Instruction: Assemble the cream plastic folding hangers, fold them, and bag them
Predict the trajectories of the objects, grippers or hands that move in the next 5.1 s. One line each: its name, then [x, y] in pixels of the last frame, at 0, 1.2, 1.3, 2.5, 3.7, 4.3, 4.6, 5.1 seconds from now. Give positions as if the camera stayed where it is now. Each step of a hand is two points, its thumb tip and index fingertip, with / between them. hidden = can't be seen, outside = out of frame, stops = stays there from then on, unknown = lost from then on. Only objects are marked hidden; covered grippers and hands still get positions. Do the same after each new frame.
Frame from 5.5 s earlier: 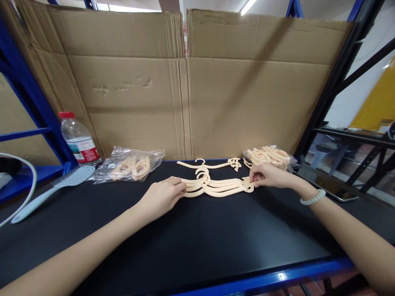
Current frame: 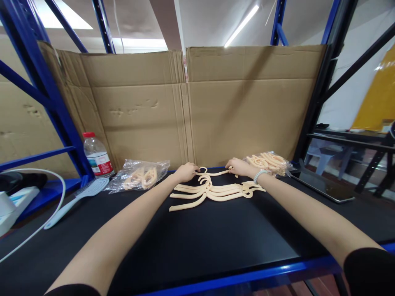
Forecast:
cream plastic hanger: [208, 173] [208, 178] [205, 177] [208, 187] [204, 179] [208, 191] [206, 195] [207, 197]
left hand: [200, 174]/[200, 170] [194, 196]/[198, 191] [192, 194]/[199, 188] [191, 196]/[201, 193] [192, 195]/[197, 188] [188, 204]/[195, 203] [186, 209]/[193, 210] [194, 208]/[199, 196]
right hand: [225, 170]/[224, 167] [242, 171]/[238, 172] [242, 174]/[240, 172] [240, 187]/[244, 187] [240, 179]/[239, 178] [254, 180]/[255, 179] [251, 195]/[253, 194] [229, 203]/[224, 183]

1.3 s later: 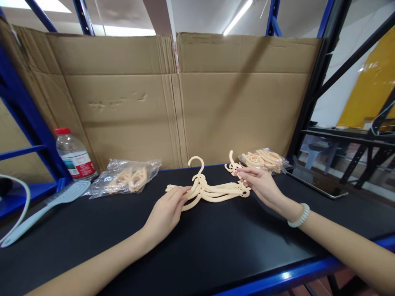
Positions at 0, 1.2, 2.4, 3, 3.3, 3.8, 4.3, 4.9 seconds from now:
cream plastic hanger: [200, 178] [203, 190] [199, 180] [203, 193] [201, 197] [202, 199] [204, 193] [206, 191]
cream plastic hanger: [202, 196] [202, 196] [202, 196] [202, 196] [202, 196] [201, 194] [204, 190] [206, 188]
left hand: [186, 197]/[193, 190] [185, 199]/[195, 196] [185, 198]/[191, 190] [181, 209]/[189, 207] [179, 214]/[186, 215] [187, 213]/[194, 199] [188, 202]/[192, 188] [188, 202]/[188, 185]
right hand: [239, 174]/[237, 172] [238, 188]/[241, 187] [237, 179]/[236, 177] [252, 179]/[253, 179] [249, 195]/[251, 193] [226, 205]/[220, 184] [228, 198]/[221, 183] [229, 195]/[222, 181]

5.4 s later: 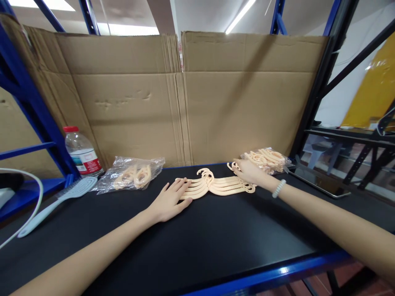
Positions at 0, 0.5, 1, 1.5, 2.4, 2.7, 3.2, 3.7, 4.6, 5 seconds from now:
cream plastic hanger: [209, 189] [209, 189] [209, 189] [206, 186] [207, 186] [207, 186] [207, 186] [207, 186] [209, 186] [218, 179]
small cream hanger end piece: hidden hidden [222, 165] [224, 165] [223, 164] [223, 164] [223, 159] [202, 201] [167, 183] [160, 188]
left hand: [192, 198]/[190, 182] [191, 198]/[191, 183] [191, 198]/[191, 183] [191, 195]/[189, 181] [194, 205]/[201, 205] [197, 214]/[204, 215] [198, 212]/[206, 212] [202, 202]/[205, 201] [184, 189]/[179, 187] [176, 191]/[175, 190]
right hand: [231, 168]/[232, 166] [223, 170]/[225, 165] [219, 168]/[218, 165] [238, 157]/[231, 157] [230, 167]/[230, 166] [224, 165]/[224, 162] [223, 160]/[223, 160] [201, 193]/[204, 194] [218, 189]/[219, 190] [224, 185]/[223, 180]

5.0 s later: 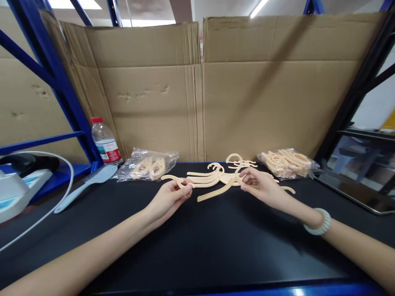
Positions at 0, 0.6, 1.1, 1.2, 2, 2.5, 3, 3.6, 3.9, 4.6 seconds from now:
cream plastic hanger: [236, 178] [245, 176] [243, 180] [242, 185] [240, 172] [235, 177] [226, 189] [224, 183] [224, 182] [225, 190]
small cream hanger end piece: [176, 181] [182, 182] [180, 184] [180, 185] [173, 187] [179, 196] [171, 199] [171, 195] [171, 193] [166, 201]
left hand: [193, 186]/[191, 184] [196, 189]/[192, 190] [194, 194]/[186, 192] [194, 197]/[185, 193] [196, 190]/[187, 190] [216, 236]/[230, 233] [216, 238]/[222, 205] [216, 228]/[218, 197] [214, 225]/[217, 195] [211, 224]/[215, 201]
right hand: [242, 185]/[241, 180] [246, 183]/[249, 185] [247, 186]/[243, 187] [247, 188]/[243, 188] [247, 183]/[242, 178] [241, 184]/[236, 181] [235, 198]/[230, 197] [230, 195]/[226, 178] [231, 193]/[227, 177] [239, 197]/[238, 201]

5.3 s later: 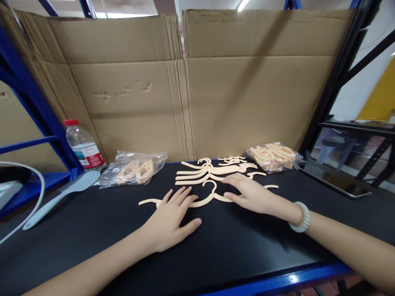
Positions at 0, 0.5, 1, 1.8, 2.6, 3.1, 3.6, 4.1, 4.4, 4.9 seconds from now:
small cream hanger end piece: hidden hidden hidden hidden [229, 160] [228, 159] [227, 162] [182, 198] [170, 190] [155, 174]
left hand: [198, 219]/[199, 199] [187, 202]/[196, 195] [195, 217]/[205, 211] [198, 228]/[214, 226] [197, 231]/[212, 228] [197, 232]/[212, 229] [204, 216]/[207, 202] [196, 200]/[191, 206] [187, 193]/[180, 198] [173, 179]/[168, 184]
right hand: [225, 195]/[221, 186] [230, 197]/[225, 183] [256, 190]/[254, 192] [259, 160]/[259, 165] [232, 159]/[232, 157] [230, 159]/[230, 156] [222, 171]/[221, 171] [221, 175]/[228, 182] [232, 160]/[254, 165] [230, 178]/[231, 177]

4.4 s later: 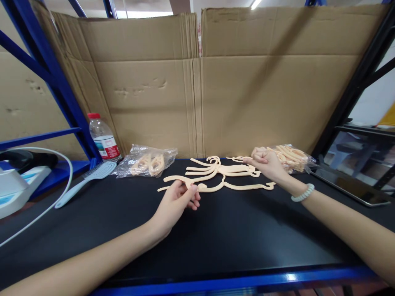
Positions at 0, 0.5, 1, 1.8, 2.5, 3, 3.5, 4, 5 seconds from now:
cream plastic hanger: [218, 171] [218, 171] [222, 150] [237, 163] [233, 168] [226, 161] [226, 161] [222, 183] [225, 181]
small cream hanger end piece: [185, 182] [171, 166] [166, 167] [173, 170] [172, 176] [166, 177] [172, 182] [169, 186] [174, 185]
left hand: [201, 185]/[194, 190] [188, 172]/[182, 176] [185, 169]/[183, 169] [191, 180]/[187, 181] [187, 188]/[179, 184] [188, 182]/[181, 181] [208, 214]/[215, 217] [207, 220]/[217, 215] [209, 220]/[218, 209]
right hand: [244, 158]/[266, 164] [239, 176]/[241, 176] [244, 166]/[244, 164] [252, 175]/[250, 174] [252, 175]/[249, 175] [253, 175]/[248, 172] [251, 176]/[247, 176] [251, 190]/[247, 191] [255, 184]/[248, 186]

